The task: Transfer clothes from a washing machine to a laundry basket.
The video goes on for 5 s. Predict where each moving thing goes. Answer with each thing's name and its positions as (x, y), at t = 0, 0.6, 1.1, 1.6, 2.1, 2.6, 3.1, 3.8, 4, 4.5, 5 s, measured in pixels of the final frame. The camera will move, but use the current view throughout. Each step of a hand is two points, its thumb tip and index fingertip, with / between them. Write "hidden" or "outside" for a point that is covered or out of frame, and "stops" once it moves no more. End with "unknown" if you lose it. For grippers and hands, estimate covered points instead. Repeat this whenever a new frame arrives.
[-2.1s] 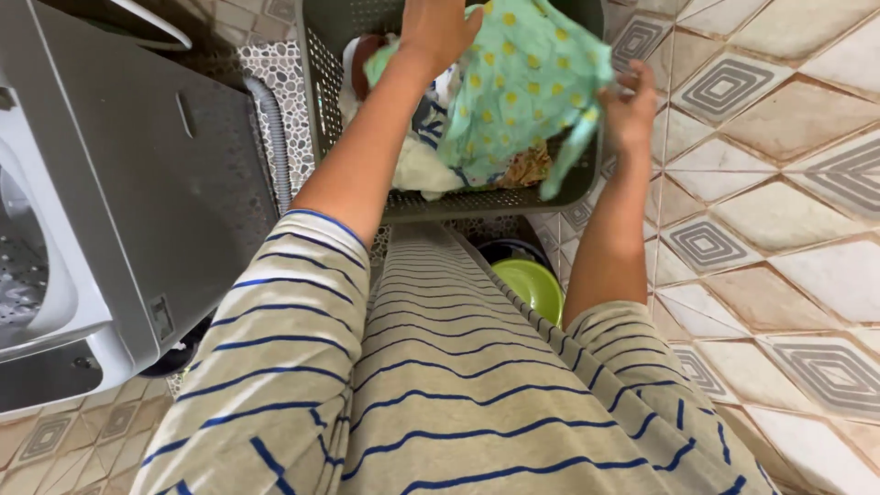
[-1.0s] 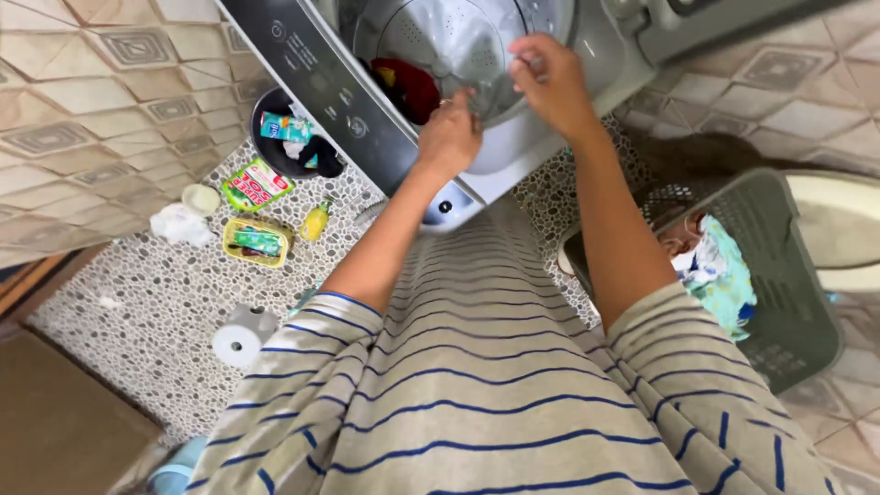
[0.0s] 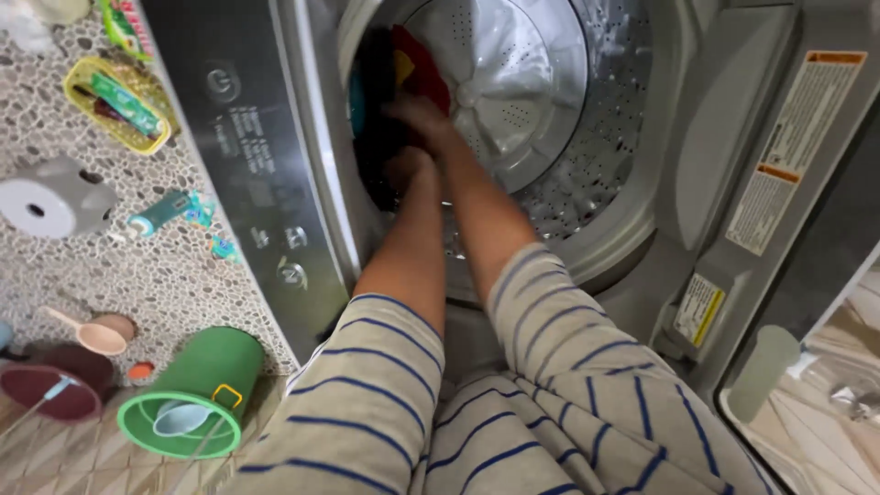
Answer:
dark green printed T-shirt: (381, 124) (632, 176) outside outside (867, 417) (802, 373) stops
yellow garment: (403, 65) (403, 65) (403, 65) (403, 65) (403, 65) (403, 65) (403, 65) (403, 65) (403, 65) (378, 54) (507, 74)
left hand: (406, 153)/(407, 167) (544, 74)/(591, 102) outside outside outside (841, 249)/(832, 211) (829, 355)/(822, 315) (444, 64)/(442, 66) (438, 106)/(425, 111) (393, 113)/(383, 131) (439, 97)/(438, 91)
right hand: (390, 116)/(389, 103) (593, 197)/(580, 196) (821, 406)/outside (840, 473)/(878, 477) (767, 445)/(739, 441) (733, 380)/(733, 370) (746, 357)/(748, 344) (503, 71)/(491, 66) (454, 69)/(450, 74) (382, 105)/(377, 107) (518, 95)/(515, 78)

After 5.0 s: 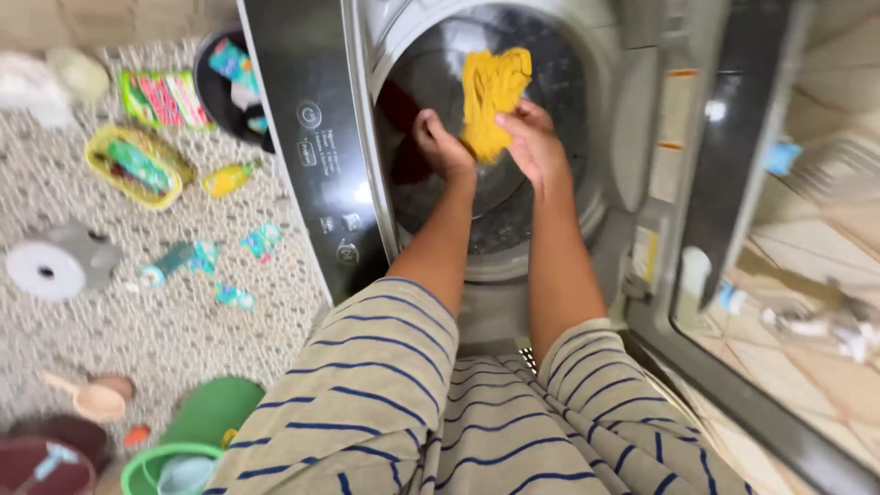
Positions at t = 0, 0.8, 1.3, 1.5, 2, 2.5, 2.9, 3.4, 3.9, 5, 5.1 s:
yellow garment: (492, 99) outside outside outside (685, 391) stops
red garment: (404, 135) (404, 135) (404, 135) (404, 135) (404, 135) (404, 135) (404, 135) (404, 135) (423, 85) outside outside
left hand: (429, 118)/(427, 114) (871, 393)/(835, 366) (785, 405)/(806, 388) (830, 378)/(853, 383) (682, 331)/(721, 306) (746, 343)/(788, 321) (554, 134)/(534, 100) (472, 128)/(452, 130) (444, 127)/(434, 138) outside outside
right hand: (499, 117)/(495, 103) (859, 475)/(849, 462) (770, 414)/(761, 422) (795, 442)/(788, 440) (684, 361)/(691, 352) (748, 356)/(741, 342) (563, 158)/(554, 153) (442, 146)/(440, 135) (431, 115)/(426, 108) outside outside

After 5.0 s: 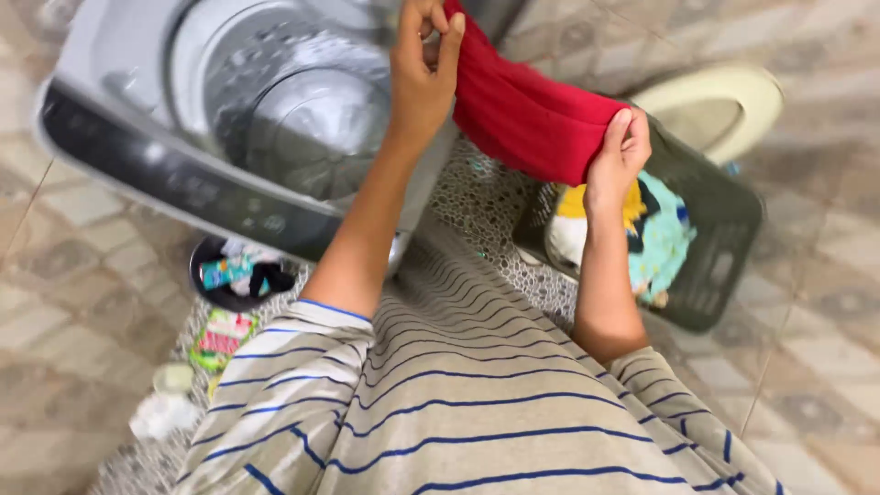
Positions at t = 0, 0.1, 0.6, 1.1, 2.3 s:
red garment: (529, 117) (587, 113) (737, 145) (662, 144) (662, 144)
left hand: (460, 17)/(446, 28) (510, 4)/(495, 10) (689, 60)/(680, 14) (641, 131)/(614, 96) (293, 194)/(286, 171)
right hand: (627, 110)/(612, 118) (673, 110)/(650, 117) (806, 161)/(806, 138) (693, 200)/(698, 194) (443, 123)/(441, 111)

